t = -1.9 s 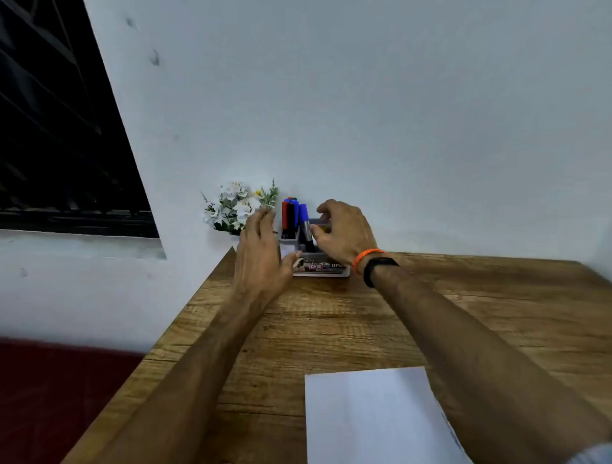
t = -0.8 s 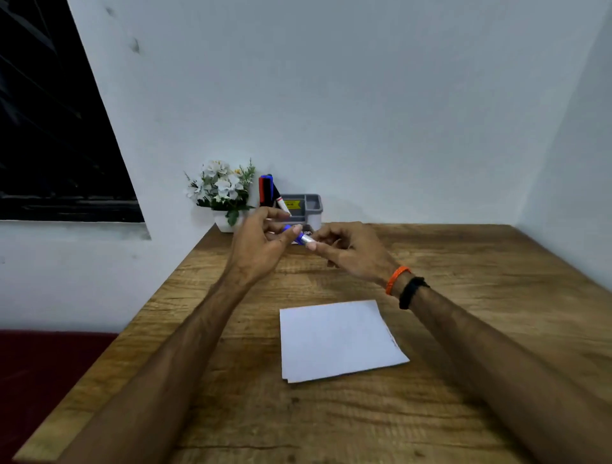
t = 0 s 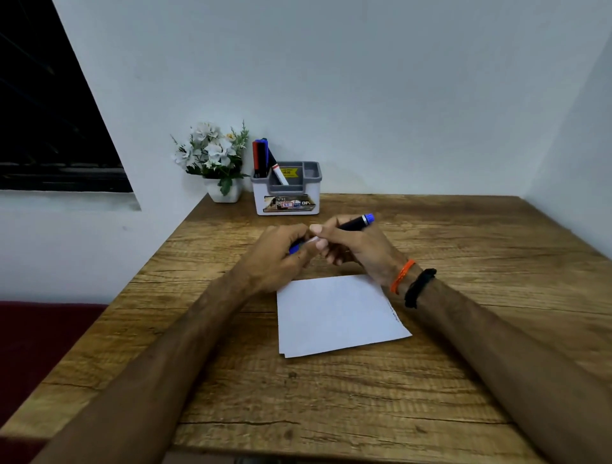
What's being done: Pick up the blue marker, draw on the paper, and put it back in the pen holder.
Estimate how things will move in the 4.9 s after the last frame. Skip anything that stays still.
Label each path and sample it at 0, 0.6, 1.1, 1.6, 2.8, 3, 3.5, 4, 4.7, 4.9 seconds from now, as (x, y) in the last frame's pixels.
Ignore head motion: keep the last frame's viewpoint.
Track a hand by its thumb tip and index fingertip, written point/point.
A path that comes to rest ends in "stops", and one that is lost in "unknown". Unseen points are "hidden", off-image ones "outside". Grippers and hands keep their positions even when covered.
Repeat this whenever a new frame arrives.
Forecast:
blue marker with black and silver barrel: (337, 231) (337, 235) (342, 230) (342, 255) (332, 269) stops
blue marker cap: (295, 248) (296, 253) (275, 255) (269, 263) (260, 265) stops
left hand: (325, 240)/(315, 252) (329, 242)/(335, 250) (315, 282)/(309, 259) (302, 289)/(294, 280) (288, 294)/(301, 286) (286, 293)/(298, 286) (289, 292)/(301, 285) (285, 292)/(297, 286) stops
right hand: (314, 226)/(319, 242) (315, 232)/(322, 246) (327, 220)/(323, 228) (326, 245)/(306, 257) (304, 281)/(301, 283) (302, 282)/(299, 282) stops

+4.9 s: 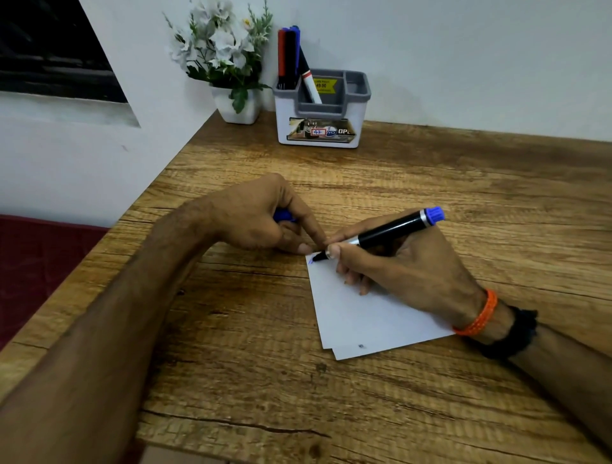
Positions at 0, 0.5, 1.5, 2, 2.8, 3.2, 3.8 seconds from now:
blue marker with black and silver barrel: (379, 234) (382, 235) (409, 201) (422, 186) (379, 183) (373, 188) (375, 167)
blue marker cap: (283, 215) (283, 214) (288, 203) (319, 196) (316, 169) (312, 177) (359, 98)
left hand: (312, 249)/(330, 245) (310, 250)/(325, 242) (319, 233)/(332, 218) (324, 205)/(343, 177) (341, 181)/(341, 167) (333, 187)/(334, 172) (387, 117)/(334, 60)
right hand: (336, 247)/(331, 246) (337, 247)/(333, 246) (361, 201)/(353, 207) (401, 178)/(365, 176) (393, 175)/(376, 177) (378, 194)/(369, 177) (357, 161)/(365, 47)

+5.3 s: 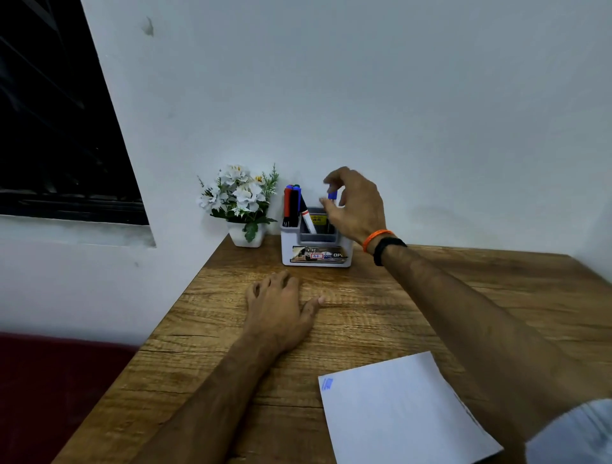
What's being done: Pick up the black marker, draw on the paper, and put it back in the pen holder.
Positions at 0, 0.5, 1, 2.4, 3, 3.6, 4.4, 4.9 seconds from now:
black marker with white barrel: (307, 219) (305, 213) (346, 231) (407, 314) (411, 318) (421, 315) (401, 352) (398, 360)
thick black marker cap: (302, 204) (302, 203) (339, 185) (346, 326) (347, 328) (316, 326) (305, 338) (305, 337)
left hand: (322, 293)/(300, 278) (321, 294)/(300, 278) (324, 288)/(304, 268) (380, 324)/(367, 332) (383, 324)/(385, 335) (356, 369)/(360, 324) (331, 382)/(345, 355) (331, 384)/(344, 354)
right hand: (321, 200)/(329, 181) (308, 217)/(308, 197) (338, 207)/(336, 199) (365, 307)/(373, 317) (373, 312)/(380, 319) (389, 299)/(379, 298) (355, 359)/(350, 354) (355, 371)/(351, 369)

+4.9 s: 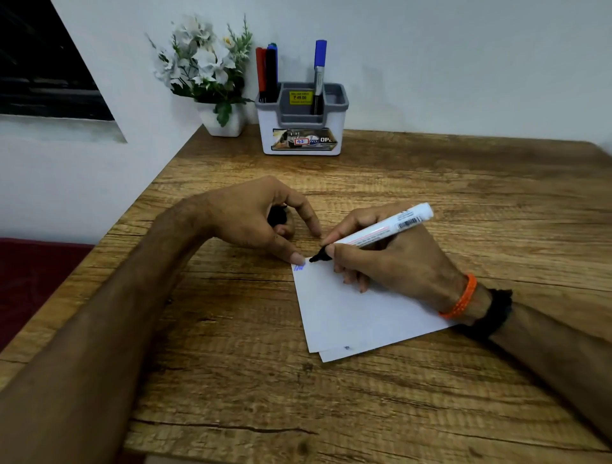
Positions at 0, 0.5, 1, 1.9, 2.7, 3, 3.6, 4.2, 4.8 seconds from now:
black marker with white barrel: (375, 232) (372, 236) (375, 234) (377, 231) (391, 212) (402, 189) (397, 178) (375, 180) (368, 195)
thick black marker cap: (277, 215) (278, 216) (278, 216) (277, 217) (277, 216) (285, 193) (307, 180) (318, 175) (315, 187)
left hand: (306, 261)/(322, 235) (305, 261)/(323, 236) (306, 261)/(321, 237) (306, 259)/(323, 236) (306, 261)/(320, 236) (309, 207)/(325, 201) (312, 191)/(321, 175) (316, 180)/(322, 170) (314, 189)/(320, 180)
right hand: (330, 248)/(327, 247) (330, 253)/(326, 252) (329, 249)/(325, 248) (332, 245)/(330, 245) (345, 221)/(342, 223) (356, 193)/(356, 194) (377, 164)/(359, 173) (371, 173)/(361, 173) (358, 198)/(351, 180)

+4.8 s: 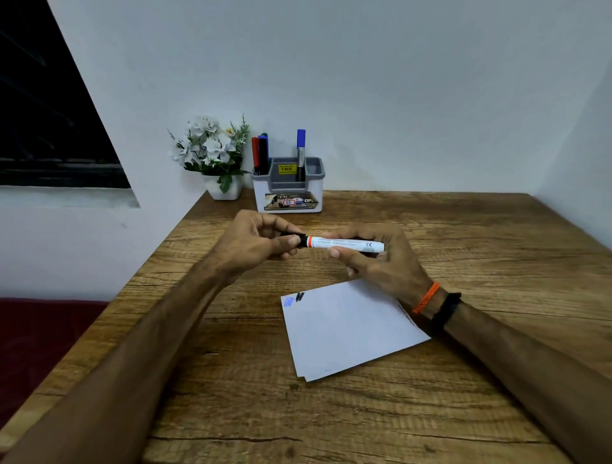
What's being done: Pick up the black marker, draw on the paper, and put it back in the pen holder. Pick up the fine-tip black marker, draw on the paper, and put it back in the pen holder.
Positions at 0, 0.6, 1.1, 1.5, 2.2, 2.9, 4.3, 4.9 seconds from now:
black marker with white barrel: (339, 244) (320, 247) (308, 193) (299, 146) (296, 169) (295, 177) stops
thick black marker cap: (297, 240) (303, 203) (308, 155) (301, 110) (304, 148) hidden hidden (305, 158)
fine-tip black marker with teal end: (263, 156) (263, 156) (263, 156) (263, 156) (263, 156) (263, 156) (264, 127) (316, 225)
slim black marker cap: hidden hidden hidden hidden hidden hidden (268, 101) (297, 212)
left hand: (297, 241)/(301, 234) (307, 203)/(280, 173) (292, 237)/(273, 225) (289, 235)/(272, 223) (290, 235)/(273, 223) (289, 235)/(271, 225) (289, 234)/(271, 225) (308, 220)/(307, 217)
right hand: (331, 247)/(325, 234) (299, 225)/(299, 160) (297, 176)/(304, 131) (291, 128)/(301, 90) (296, 147)/(301, 132) (272, 145)/(273, 134) (257, 119)/(267, 123) (313, 233)/(314, 226)

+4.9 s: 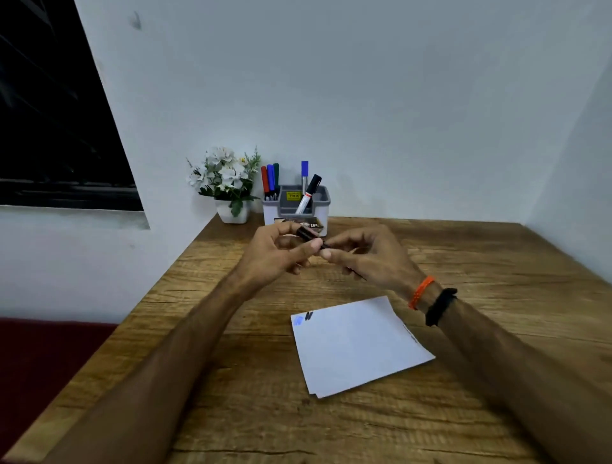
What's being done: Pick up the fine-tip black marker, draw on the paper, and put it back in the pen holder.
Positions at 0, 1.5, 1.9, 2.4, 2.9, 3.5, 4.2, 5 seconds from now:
fine-tip black marker with teal end: (325, 247) (355, 256) (354, 253) (360, 279) (362, 288) stops
slim black marker cap: (308, 234) (309, 268) (298, 269) (286, 280) stops
left hand: (318, 242)/(316, 239) (335, 263)/(341, 277) (340, 294)/(334, 273) (310, 317)/(319, 291) stops
right hand: (322, 254)/(323, 248) (332, 253)/(337, 269) (343, 247)/(338, 251) (328, 289)/(326, 289) (329, 301)/(324, 305) (326, 304)/(324, 308) (326, 304)/(324, 308) (330, 300)/(324, 304)

